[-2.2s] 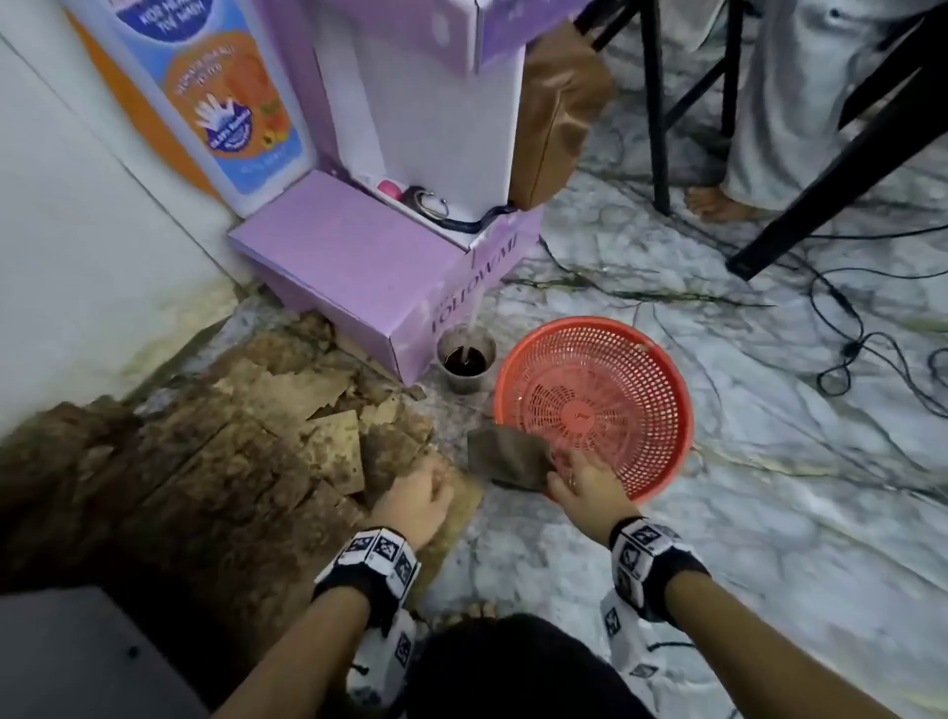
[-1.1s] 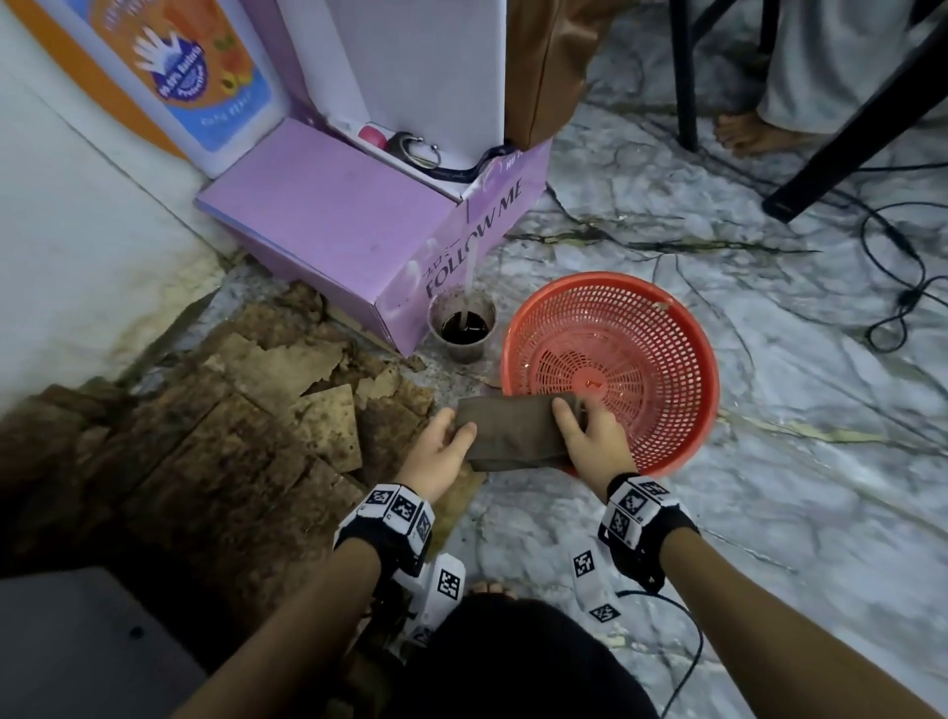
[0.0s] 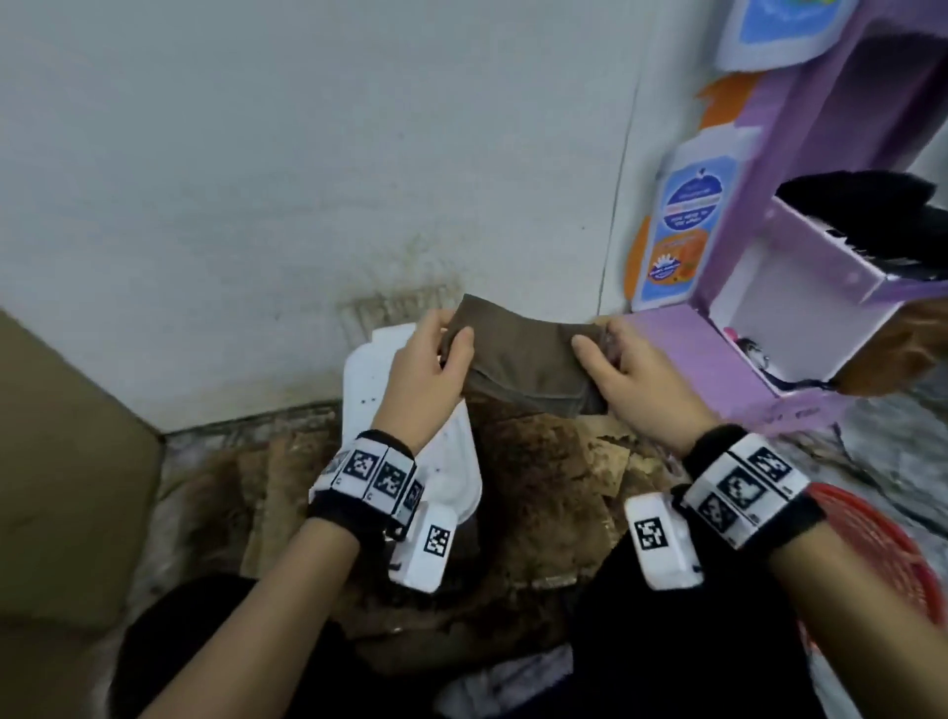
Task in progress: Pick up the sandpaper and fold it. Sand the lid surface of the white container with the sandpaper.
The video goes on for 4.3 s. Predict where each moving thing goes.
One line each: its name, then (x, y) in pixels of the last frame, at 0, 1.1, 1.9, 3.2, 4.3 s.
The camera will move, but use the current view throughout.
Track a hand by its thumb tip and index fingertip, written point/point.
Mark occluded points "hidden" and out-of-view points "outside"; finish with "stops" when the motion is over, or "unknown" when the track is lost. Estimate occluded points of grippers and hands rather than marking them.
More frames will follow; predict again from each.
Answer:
brown sandpaper sheet: (526, 360) (431, 446) (421, 439) (424, 400) (432, 405)
left hand: (468, 328)/(472, 332) (399, 394)/(393, 400) (365, 469)/(351, 441) (403, 518)/(335, 447) (406, 521)/(338, 450)
right hand: (576, 339)/(592, 356) (472, 448)/(477, 457) (414, 467)/(415, 421) (409, 414)/(418, 372) (417, 422)/(427, 378)

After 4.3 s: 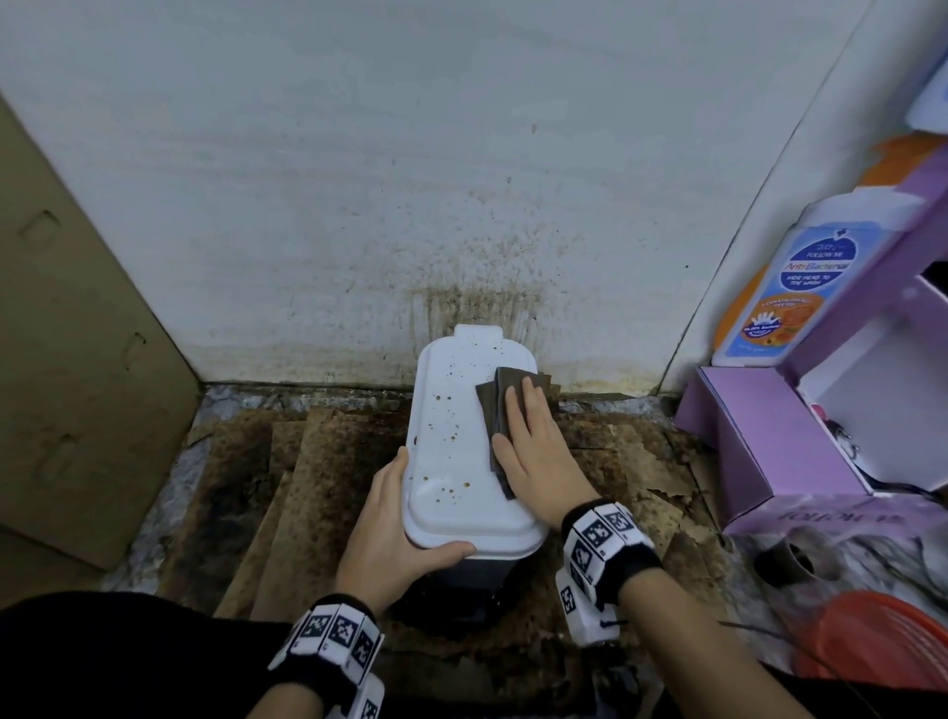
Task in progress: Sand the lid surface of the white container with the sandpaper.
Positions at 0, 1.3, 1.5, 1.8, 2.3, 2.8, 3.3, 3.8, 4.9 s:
brown sandpaper sheet: (514, 420) (509, 421) (511, 458) (508, 432) (491, 355) (508, 456) (504, 442) (508, 447) (499, 369)
right hand: (497, 435)/(512, 389) (494, 435)/(505, 388) (495, 485)/(503, 428) (493, 443)/(500, 392) (484, 352)/(491, 320) (493, 474)/(508, 419) (485, 445)/(503, 395) (494, 456)/(505, 406) (484, 369)/(488, 333)

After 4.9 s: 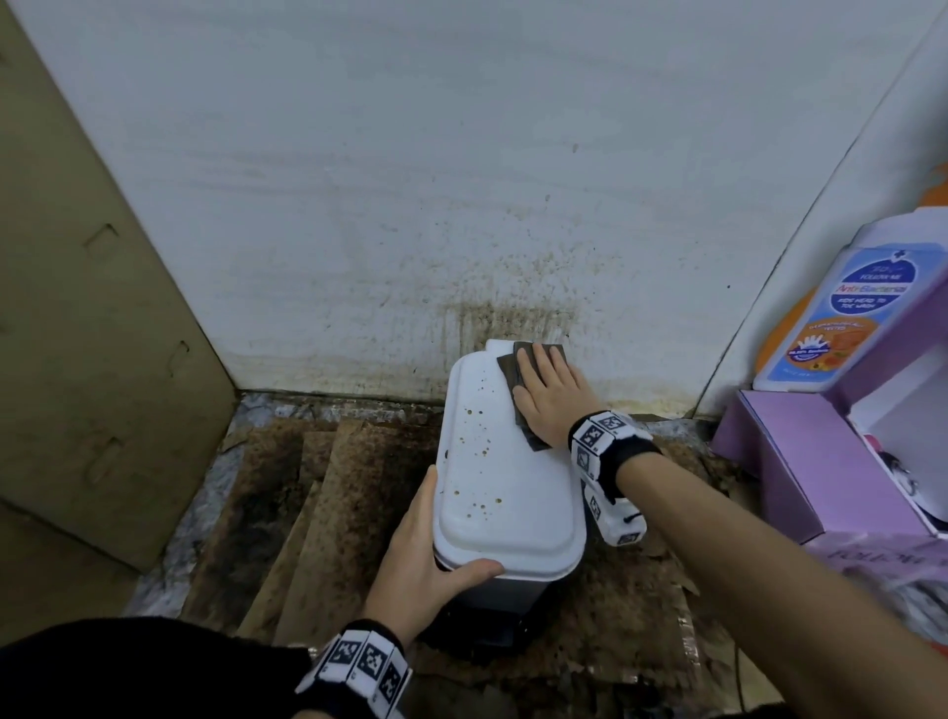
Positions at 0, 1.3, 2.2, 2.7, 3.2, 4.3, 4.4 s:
brown sandpaper sheet: (535, 388) (539, 443) (528, 475) (467, 469) (487, 497) (486, 491) (485, 484)
left hand: (500, 563)/(432, 461) (504, 565)/(437, 464) (496, 580)/(444, 464) (486, 580)/(431, 478) (509, 519)/(462, 453) (518, 505)/(477, 435) (508, 484)/(477, 427)
right hand: (520, 387)/(524, 351) (526, 443)/(534, 400) (509, 500)/(520, 449) (436, 487)/(455, 434) (549, 470)/(584, 435) (562, 475)/(579, 440) (562, 474)/(579, 439)

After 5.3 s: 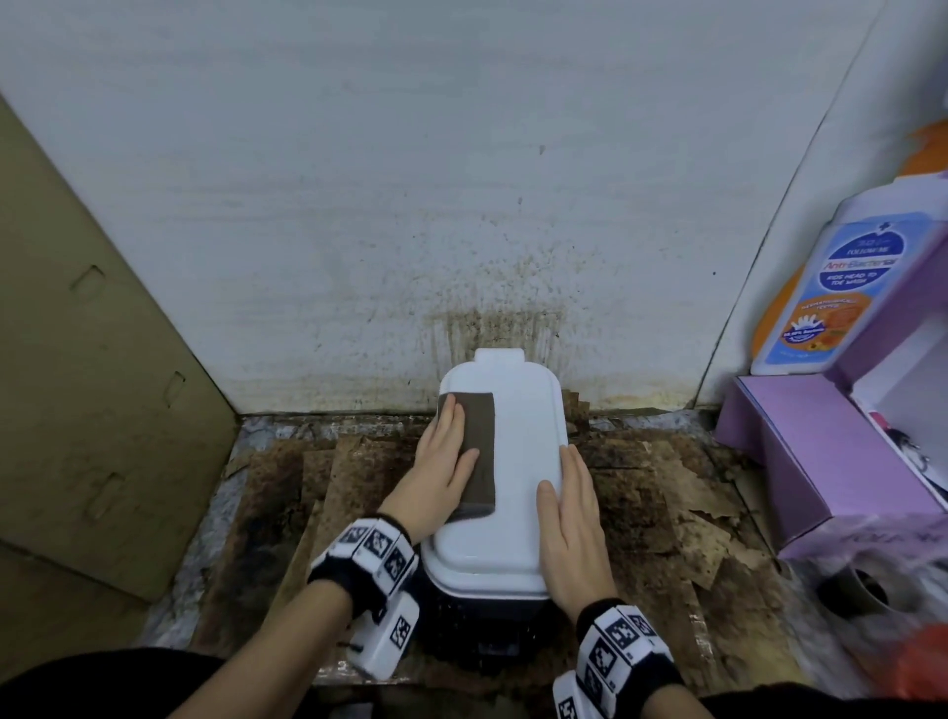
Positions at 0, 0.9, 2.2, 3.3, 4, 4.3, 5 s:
brown sandpaper sheet: (471, 451) (471, 423) (473, 513) (472, 397) (471, 493) (473, 453) (482, 386)
left hand: (475, 450)/(459, 403) (480, 409)/(460, 394) (490, 525)/(466, 460) (484, 403)/(468, 363) (488, 504)/(471, 443) (496, 457)/(480, 406) (503, 384)/(488, 355)

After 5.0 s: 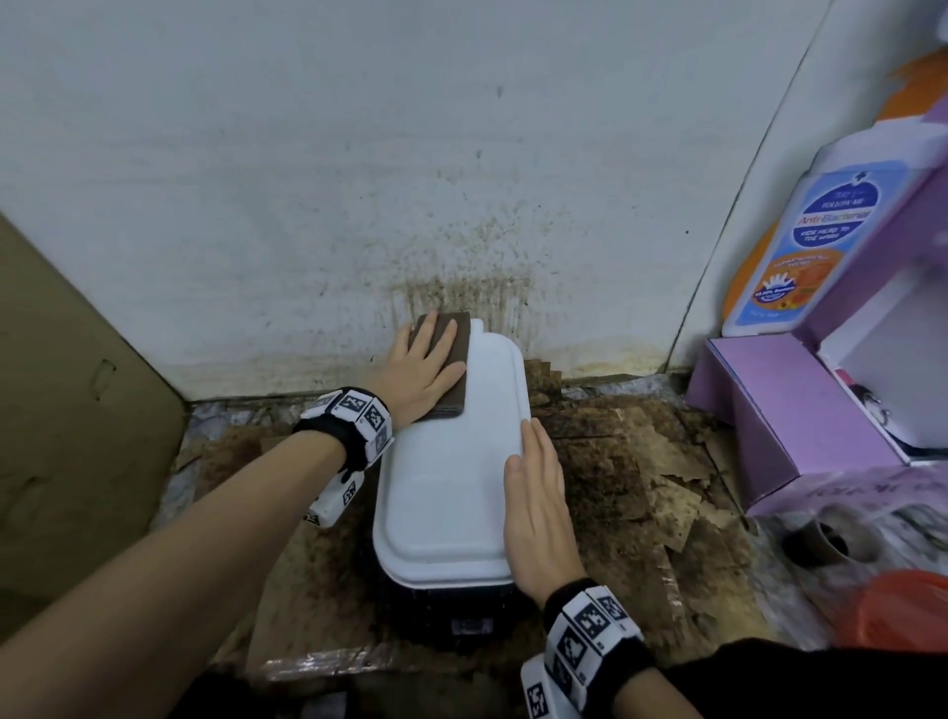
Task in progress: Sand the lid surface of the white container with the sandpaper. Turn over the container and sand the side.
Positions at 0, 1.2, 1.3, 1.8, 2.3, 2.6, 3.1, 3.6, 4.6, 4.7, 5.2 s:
brown sandpaper sheet: (443, 363) (427, 503) (429, 503) (496, 490) (508, 496) (503, 483) (510, 481) (485, 481) (436, 504) (453, 515) (392, 480)
white lidded container: (453, 463) (461, 472) (463, 472) (458, 471) (457, 473) (456, 471) (454, 471) (426, 471) (391, 465) stops
left hand: (465, 360)/(449, 328) (446, 579)/(449, 466) (450, 578)/(457, 471) (531, 570)/(532, 464) (470, 483)/(451, 425) (447, 500)/(441, 453) (437, 496)/(431, 453) (384, 475)/(387, 448) (343, 452)/(328, 410) stops
right hand: (513, 459)/(525, 417) (516, 463)/(531, 423) (513, 463)/(531, 423) (558, 444)/(536, 417) (549, 452)/(563, 417) (468, 502)/(499, 442) (498, 485)/(538, 437) (488, 481)/(491, 451) (442, 511)/(452, 474) (456, 513)/(468, 481) (388, 504)/(398, 454)

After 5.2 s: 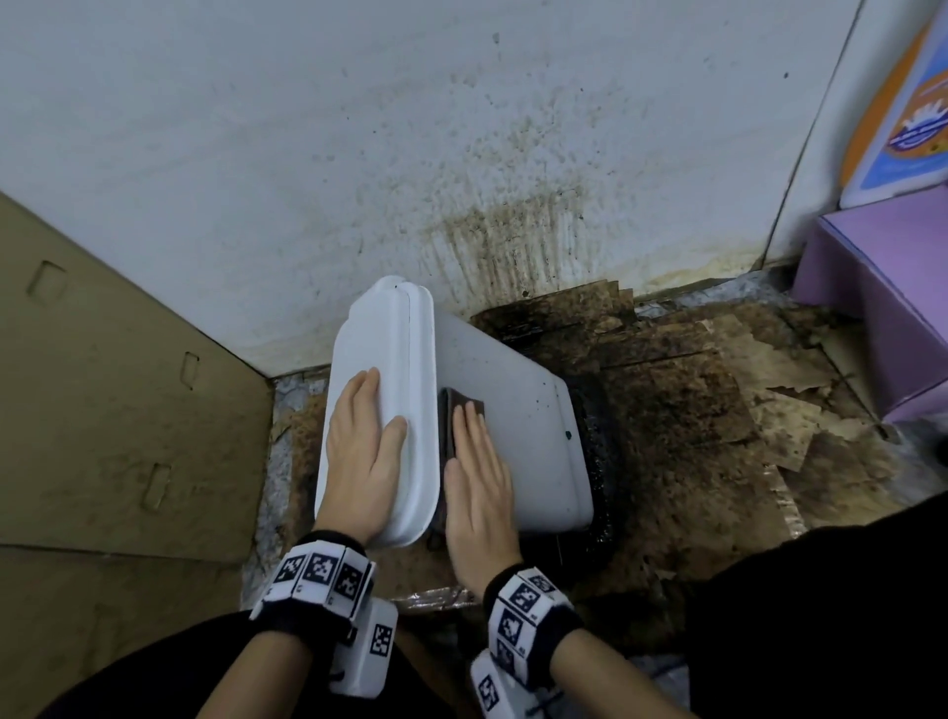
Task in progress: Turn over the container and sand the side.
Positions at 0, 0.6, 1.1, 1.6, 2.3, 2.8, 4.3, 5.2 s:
brown sandpaper sheet: (458, 437) (559, 470) (472, 441) (502, 465) (532, 449) (462, 446) (462, 440) (537, 407)
right hand: (457, 463)/(460, 408) (558, 468)/(571, 444) (463, 452)/(478, 410) (510, 465)/(513, 425) (513, 455)/(541, 426) (471, 446)/(468, 399) (466, 456)/(469, 397) (530, 393)/(546, 369)

